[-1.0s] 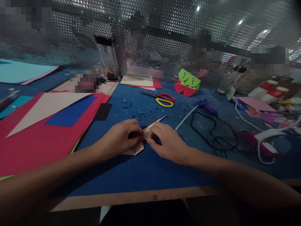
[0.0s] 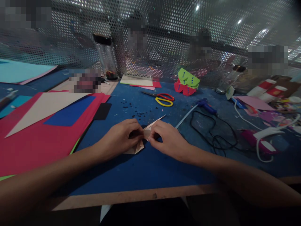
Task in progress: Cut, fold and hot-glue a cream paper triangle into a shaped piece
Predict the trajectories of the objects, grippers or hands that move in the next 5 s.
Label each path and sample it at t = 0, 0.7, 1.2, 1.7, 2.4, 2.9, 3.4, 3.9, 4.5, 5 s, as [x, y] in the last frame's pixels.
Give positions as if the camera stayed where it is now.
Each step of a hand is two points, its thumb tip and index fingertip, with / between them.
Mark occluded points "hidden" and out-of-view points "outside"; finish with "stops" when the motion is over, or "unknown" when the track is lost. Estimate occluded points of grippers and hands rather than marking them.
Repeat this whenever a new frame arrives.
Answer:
left hand: [140, 135]/[141, 138] [135, 137]/[141, 143] [135, 139]/[142, 143] [132, 139]/[141, 144] [131, 140]/[139, 143] [131, 140]/[140, 142] [131, 140]/[141, 143] [133, 138]/[141, 142] [133, 136]/[138, 142] [134, 136]/[138, 142]
right hand: [152, 138]/[154, 141] [151, 137]/[154, 141] [151, 138]/[153, 141] [151, 138]/[153, 141] [153, 138]/[145, 140] [155, 139]/[148, 142] [157, 138]/[148, 141] [155, 140]/[146, 142] [153, 139]/[144, 140] [151, 139]/[144, 140]

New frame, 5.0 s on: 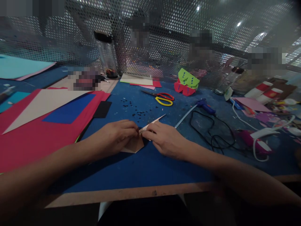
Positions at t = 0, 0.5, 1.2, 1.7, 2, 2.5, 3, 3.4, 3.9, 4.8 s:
right hand: [151, 137]/[144, 138] [151, 137]/[143, 138] [152, 137]/[145, 138] [154, 138]/[144, 137] [156, 138]/[148, 140] [158, 138]/[149, 139] [155, 139]/[146, 139] [153, 137]/[144, 138] [152, 137]/[144, 137] [155, 139]/[144, 138]

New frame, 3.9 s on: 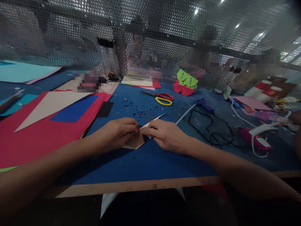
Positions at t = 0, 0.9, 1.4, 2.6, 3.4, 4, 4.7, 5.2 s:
folded cream paper piece: [141, 133] [142, 132] [142, 132] [143, 131] [142, 131] [142, 126] [150, 111] [146, 107]
left hand: [133, 131]/[138, 137] [133, 131]/[139, 137] [134, 131]/[138, 138] [133, 130]/[139, 136] [140, 130]/[138, 130] [139, 123]/[134, 127] [149, 112]/[144, 115] [147, 115]/[140, 122]
right hand: [152, 134]/[144, 135] [155, 136]/[144, 135] [156, 137]/[149, 139] [154, 126]/[149, 123] [153, 124]/[153, 125] [162, 110]/[163, 103] [151, 119]/[155, 123] [160, 115]/[158, 109]

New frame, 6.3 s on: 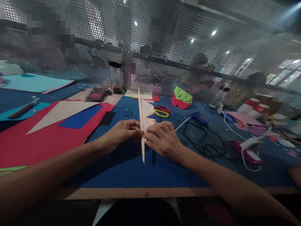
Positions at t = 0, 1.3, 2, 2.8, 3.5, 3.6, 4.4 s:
folded cream paper piece: [146, 120] [147, 118] [146, 117] [143, 114] [144, 117] stops
right hand: [146, 140]/[144, 135] [147, 137]/[147, 134] [148, 136]/[148, 130] [144, 134]/[147, 133] [143, 137]/[144, 141] [143, 137]/[145, 141] [143, 137]/[146, 144]

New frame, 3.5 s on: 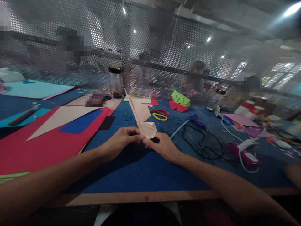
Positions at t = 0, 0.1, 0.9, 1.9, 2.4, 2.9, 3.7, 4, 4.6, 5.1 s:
folded cream paper piece: [143, 121] [144, 121] [145, 121] [144, 122] [142, 121] [145, 122] [152, 148] [148, 152] [145, 153] [141, 156]
left hand: [146, 137]/[144, 139] [146, 137]/[144, 139] [147, 136]/[144, 140] [145, 133]/[140, 136] [144, 131]/[139, 135] [145, 131]/[141, 136] [150, 155]/[146, 156] [151, 147]/[148, 148] [154, 136]/[151, 138] [150, 136]/[146, 139]
right hand: [142, 141]/[144, 145] [142, 141]/[145, 145] [143, 141]/[146, 147] [142, 139]/[141, 146] [142, 138]/[140, 146] [141, 141]/[141, 148] [155, 123]/[155, 128] [149, 128]/[150, 132] [153, 126]/[152, 130] [147, 133]/[149, 134]

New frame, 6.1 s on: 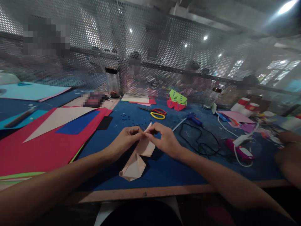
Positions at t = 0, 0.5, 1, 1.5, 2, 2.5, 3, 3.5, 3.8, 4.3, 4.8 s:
folded cream paper piece: [139, 155] [141, 155] [144, 153] [145, 152] [145, 151] [145, 152] [145, 152] [146, 151] [146, 150] [146, 148] [146, 146]
left hand: [148, 135]/[142, 140] [149, 134]/[145, 139] [147, 132]/[144, 138] [149, 136]/[147, 139] [149, 139]/[144, 144] [150, 139]/[142, 147] [150, 139]/[142, 147] [151, 141]/[144, 149] [151, 141]/[142, 148] [150, 140]/[145, 147] [150, 137]/[145, 145]
right hand: [146, 134]/[145, 135] [147, 134]/[145, 135] [148, 135]/[144, 134] [147, 132]/[146, 133] [148, 130]/[149, 132] [147, 131]/[150, 134] [145, 130]/[153, 136] [147, 130]/[152, 136] [145, 132]/[150, 138] [148, 127]/[153, 136] [150, 125]/[158, 135]

